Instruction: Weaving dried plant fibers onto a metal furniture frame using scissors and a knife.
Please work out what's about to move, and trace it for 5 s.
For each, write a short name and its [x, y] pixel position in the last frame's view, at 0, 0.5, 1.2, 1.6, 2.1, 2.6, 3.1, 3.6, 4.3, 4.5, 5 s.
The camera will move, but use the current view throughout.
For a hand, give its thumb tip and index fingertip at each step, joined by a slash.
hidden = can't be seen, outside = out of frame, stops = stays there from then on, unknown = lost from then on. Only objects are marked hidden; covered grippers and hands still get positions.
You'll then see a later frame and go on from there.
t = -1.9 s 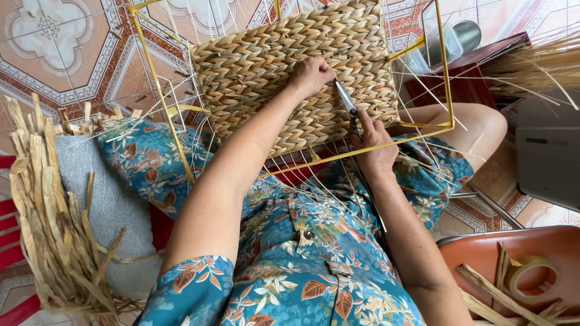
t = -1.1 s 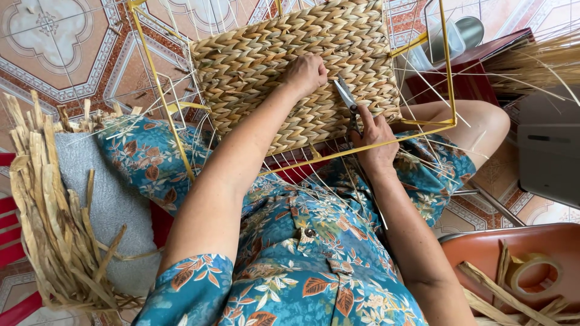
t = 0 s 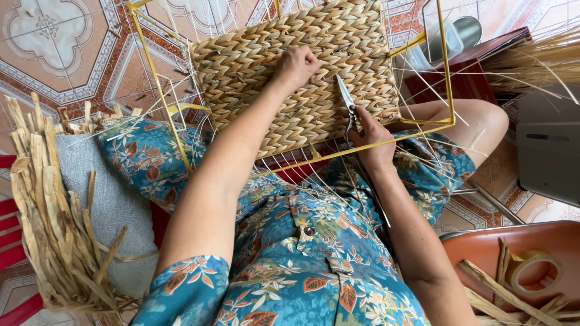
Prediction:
metal scissors: [352, 108] [352, 108] [327, 112] [307, 120] [293, 119] [287, 118] [293, 120] [286, 123] [287, 123] [283, 126] [279, 126]
left hand: [318, 63]/[309, 65] [151, 92]/[145, 91] [202, 139]/[205, 127] [266, 118]/[266, 102] [259, 109]/[257, 106] [259, 103]/[255, 103] [256, 122]/[247, 119] [247, 116]/[246, 117] [239, 126]/[237, 119] [245, 123]/[247, 122] [249, 125]/[246, 126]
right hand: [350, 134]/[358, 106] [352, 135]/[360, 108] [336, 137]/[334, 109] [326, 139]/[311, 112] [312, 136]/[293, 111] [307, 137]/[287, 111] [314, 134]/[294, 112] [306, 137]/[285, 116] [309, 137]/[288, 114] [305, 138]/[281, 117] [303, 139]/[277, 118]

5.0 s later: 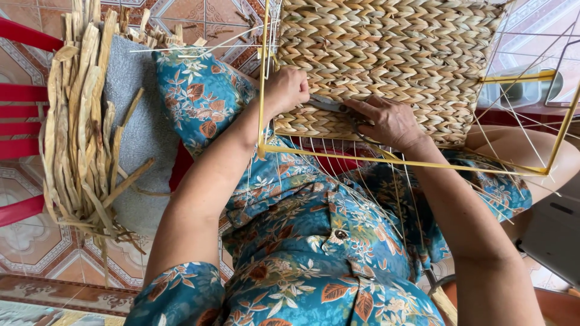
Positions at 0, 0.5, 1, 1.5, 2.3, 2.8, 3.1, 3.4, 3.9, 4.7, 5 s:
metal scissors: [343, 108] [343, 108] [355, 113] [349, 116] [412, 192] [350, 169] [319, 146] [305, 140] [349, 166] [384, 123] [350, 103]
left hand: [302, 96]/[301, 95] [302, 95]/[302, 96] [307, 119]/[298, 108] [315, 99]/[308, 95] [299, 109]/[299, 109] [297, 123]/[296, 121] [291, 120]/[291, 114] [293, 125]/[292, 117] [299, 103]/[294, 99] [309, 81]/[308, 83] [312, 84]/[311, 84]
right hand: [360, 129]/[346, 99] [359, 129]/[345, 99] [373, 130]/[358, 103] [366, 137]/[351, 109] [420, 204]/[422, 175] [357, 182]/[354, 155] [329, 167]/[323, 138] [318, 162]/[311, 134] [353, 178]/[347, 162] [391, 147]/[389, 119] [363, 127]/[355, 95]

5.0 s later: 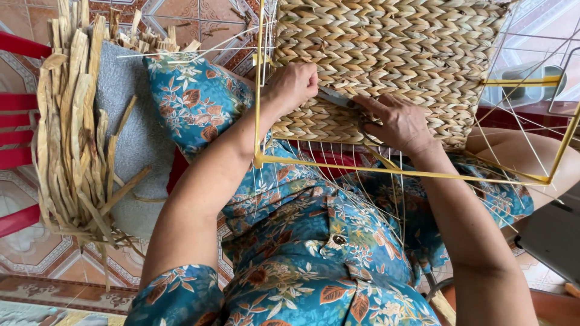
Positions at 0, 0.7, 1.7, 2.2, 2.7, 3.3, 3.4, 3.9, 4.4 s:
metal scissors: [351, 103] [369, 110] [370, 111] [369, 110] [368, 106] [375, 106] [377, 104] [373, 88] [357, 80]
left hand: [311, 83]/[311, 83] [325, 80]/[323, 81] [333, 75]/[329, 80] [332, 76]/[330, 80] [332, 83]/[331, 81] [328, 79]/[324, 75] [329, 66]/[323, 63] [331, 54]/[329, 48] [322, 45]/[319, 49]
right hand: [363, 128]/[355, 96] [377, 132]/[372, 102] [379, 136]/[375, 105] [376, 136]/[372, 104] [374, 129]/[371, 100] [381, 130]/[380, 98] [381, 129]/[382, 98] [378, 115]/[380, 83] [365, 109]/[364, 74]

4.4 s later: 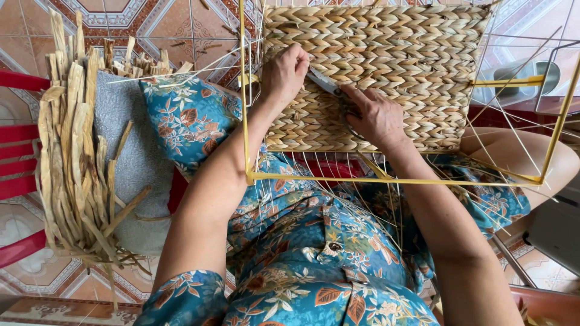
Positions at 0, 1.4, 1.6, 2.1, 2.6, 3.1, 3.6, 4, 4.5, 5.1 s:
metal scissors: [338, 91] [346, 97] [364, 90] [332, 84] [320, 64] [300, 53] [317, 57] [313, 58] [321, 61] [313, 77]
left hand: [303, 58]/[300, 62] [305, 96]/[301, 99] [262, 118]/[261, 117] [206, 35]/[213, 32] [285, 34]/[279, 36] [272, 22]/[272, 23] [267, 35]/[265, 32] [274, 31]/[272, 32] [263, 41]/[267, 42] [276, 56]/[275, 53]
right hand: [348, 119]/[344, 85] [354, 116]/[350, 90] [371, 116]/[371, 87] [339, 110]/[338, 78] [329, 93]/[328, 56] [310, 81]/[306, 44] [328, 85]/[324, 50] [324, 86]/[322, 51] [329, 89]/[327, 57] [324, 102]/[319, 67]

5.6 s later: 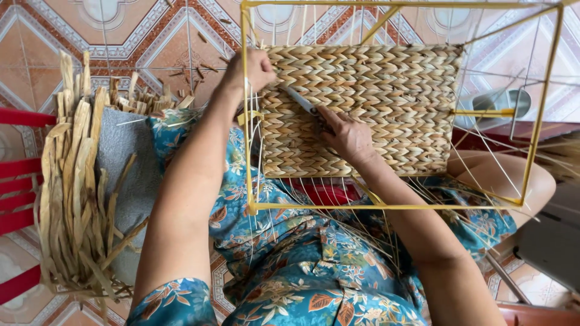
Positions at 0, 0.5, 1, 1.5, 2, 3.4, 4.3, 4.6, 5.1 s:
yellow metal frame with woven fiber panel: [359, 111] [359, 111] [360, 107] outside outside [412, 15] [360, 102] [367, 98] [367, 98]
metal scissors: [314, 110] [413, 144] [417, 195] [538, 222] outside [577, 252] [543, 232] [451, 258] [401, 154]
left hand: [270, 76]/[266, 75] [205, 43]/[194, 29] [277, 145]/[270, 100] [224, 223]/[185, 149] unknown
right hand: [322, 136]/[321, 105] [405, 164]/[420, 145] [416, 210]/[426, 189] [512, 244]/[534, 218] outside outside [559, 232]/[546, 237] [457, 284]/[451, 253] [400, 172]/[401, 154]

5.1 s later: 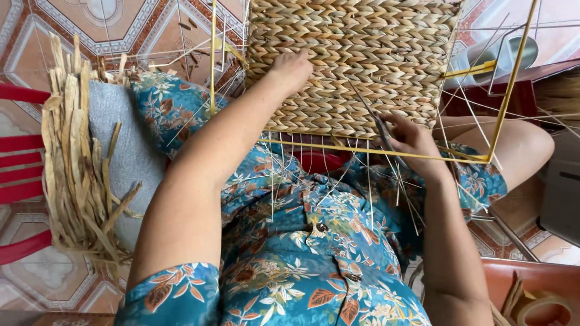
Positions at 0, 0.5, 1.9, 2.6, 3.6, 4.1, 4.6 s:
yellow metal frame with woven fiber panel: [347, 65] [347, 65] [347, 65] [347, 65] [356, 71] [356, 65] [364, 68]
metal scissors: [378, 120] [339, 105] [339, 96] [389, 162] [551, 310] [541, 320] outside
left hand: [295, 77]/[297, 73] [301, 82]/[296, 78] [313, 75]/[313, 70] [167, 0]/outside [235, 111]/[252, 94] [241, 109]/[243, 85] [244, 106]/[249, 74]
right hand: [378, 139]/[380, 121] [347, 133]/[349, 99] [347, 124]/[350, 93] [392, 181]/[399, 158] [548, 311]/[566, 306] unknown

